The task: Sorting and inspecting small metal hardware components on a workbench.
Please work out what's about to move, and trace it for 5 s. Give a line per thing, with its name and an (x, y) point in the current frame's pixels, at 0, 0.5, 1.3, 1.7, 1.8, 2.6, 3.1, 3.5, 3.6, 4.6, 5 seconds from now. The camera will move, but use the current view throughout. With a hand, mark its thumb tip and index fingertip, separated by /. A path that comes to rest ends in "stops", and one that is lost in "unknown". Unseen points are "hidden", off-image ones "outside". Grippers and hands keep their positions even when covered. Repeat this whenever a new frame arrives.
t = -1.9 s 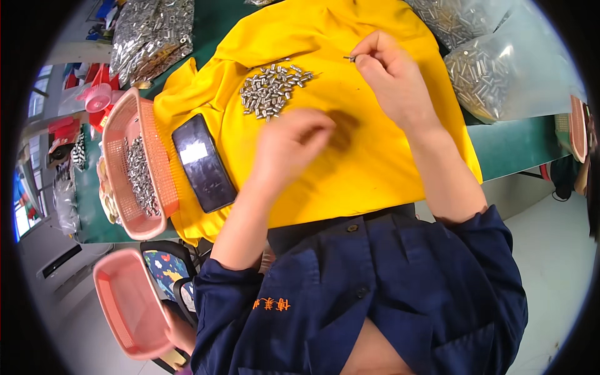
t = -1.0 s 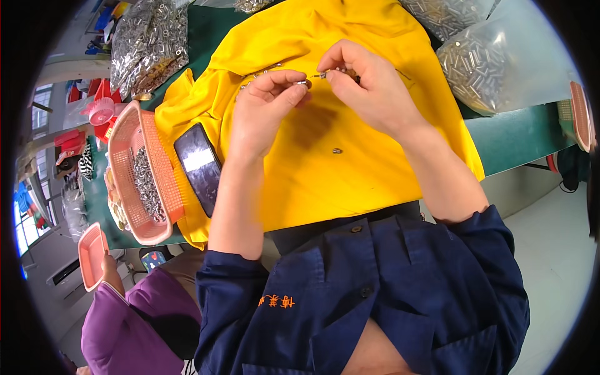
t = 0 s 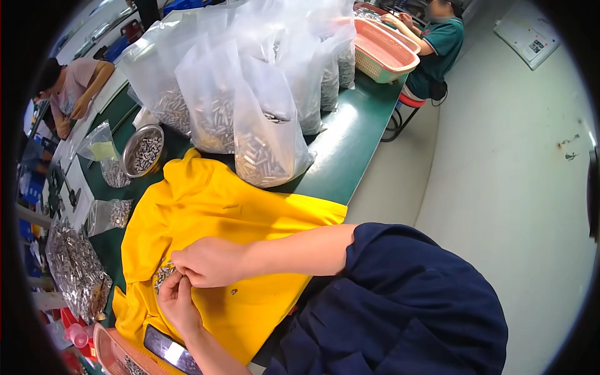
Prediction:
small thread gauge tool with brass handle: (189, 258) (187, 258) (189, 259) (190, 261) (191, 261) (184, 242) (185, 243) (182, 243) (184, 248) (192, 260) (192, 256)
small silver metal cap: (185, 265) (184, 266) (180, 270) (183, 270) (184, 269) (253, 291) stops
left hand: (181, 278)/(178, 271) (184, 271)/(181, 264) (180, 272)/(178, 265) (182, 270)/(181, 263) (184, 270)/(181, 262) (197, 279)/(195, 271) (177, 256)/(173, 256) (172, 256)/(173, 258) (176, 267)/(177, 262) (188, 271)/(184, 266) (185, 274)/(179, 265)
right hand: (189, 275)/(188, 268) (186, 258)/(187, 257) (189, 262)/(189, 259) (191, 265)/(190, 260) (193, 264)/(191, 259) (184, 242)/(184, 241) (186, 246)/(186, 245) (184, 244)/(184, 242) (188, 248)/(187, 247) (193, 255)/(192, 253) (193, 257)/(193, 255)

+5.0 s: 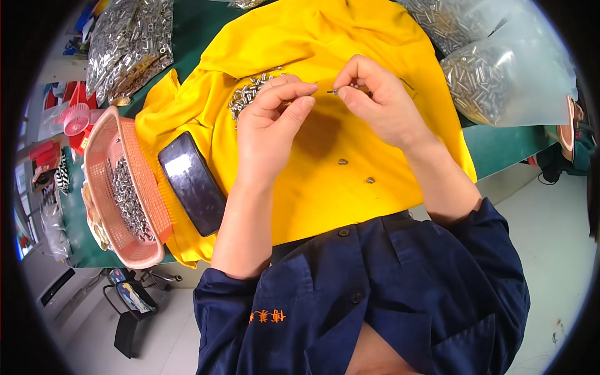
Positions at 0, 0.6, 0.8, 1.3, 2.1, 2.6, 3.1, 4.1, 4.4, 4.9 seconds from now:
small thread gauge tool with brass handle: (341, 90) (347, 99) (344, 103) (350, 89) (338, 104) (368, 69) (378, 60) (357, 76) (344, 95) (335, 90)
small silver metal cap: (318, 99) (323, 103) (323, 105) (304, 94) (318, 106) (289, 94) hidden hidden hidden hidden
small silver metal cap: hidden hidden hidden hidden hidden hidden hidden (304, 83) (320, 98) (305, 94)
left hand: (306, 101)/(308, 86) (313, 105)/(317, 95) (314, 107)/(316, 97) (299, 100)/(299, 91) (312, 111)/(311, 99) (284, 93)/(286, 85) outside (293, 95)/(298, 88) (313, 105)/(316, 90) (309, 107)/(310, 97)
right hand: (342, 93)/(344, 91) (340, 103)/(341, 100) (336, 108)/(340, 100) (347, 94)/(348, 90) (337, 110)/(341, 101) (363, 76)/(365, 72) (369, 61)/(372, 58) (355, 77)/(355, 72) (343, 99)/(342, 92) (329, 107)/(321, 97)

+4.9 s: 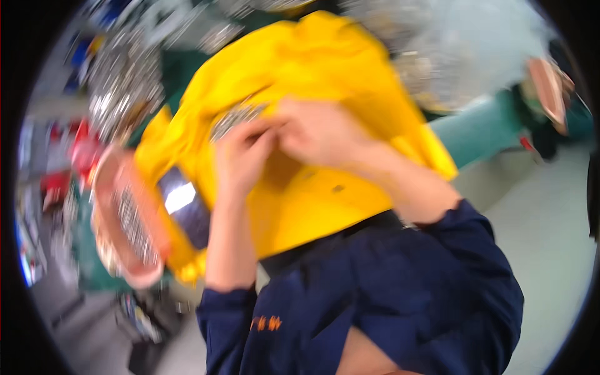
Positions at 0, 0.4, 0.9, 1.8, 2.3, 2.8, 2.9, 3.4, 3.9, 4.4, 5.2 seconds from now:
small thread gauge tool with brass handle: (279, 116) (273, 114) (272, 114) (267, 124) (268, 126) (287, 118) (284, 121) (286, 125) (297, 97) (297, 92) (292, 105)
small silver metal cap: (262, 124) (255, 123) (247, 123) (250, 132) (252, 132) (268, 127) (267, 128) (271, 131) (260, 130) (297, 188) (297, 188)
left hand: (267, 135)/(268, 126) (244, 132)/(244, 123) (240, 135)/(240, 127) (239, 136)/(238, 127) (241, 137)/(240, 127) (259, 133)/(259, 122) (260, 134)/(260, 122) (268, 136)/(266, 125) (266, 136)/(266, 132) (258, 116)/(255, 109) (267, 126)/(267, 118)
right hand: (280, 131)/(273, 124) (276, 119)/(277, 114) (271, 121)/(273, 114) (266, 135)/(265, 127) (268, 133)/(269, 126) (285, 121)/(283, 118) (285, 124)/(283, 121) (284, 130)/(287, 124) (293, 103)/(294, 100) (294, 96)/(294, 91) (290, 109)/(291, 105)

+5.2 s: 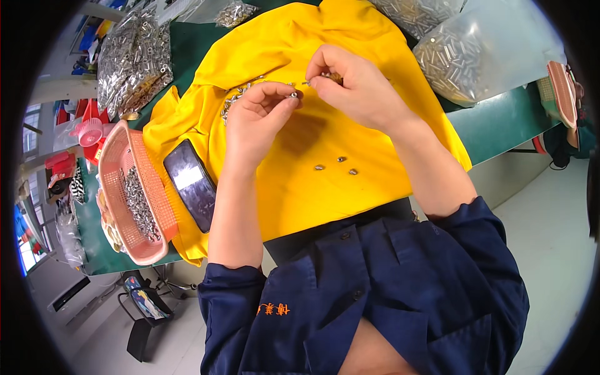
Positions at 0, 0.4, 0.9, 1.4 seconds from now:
small thread gauge tool with brass handle: (322, 79) (319, 88) (317, 90) (317, 83)
left hand: (292, 99)/(292, 91) (294, 101)/(297, 89) (296, 100)/(297, 89) (281, 91)/(281, 79)

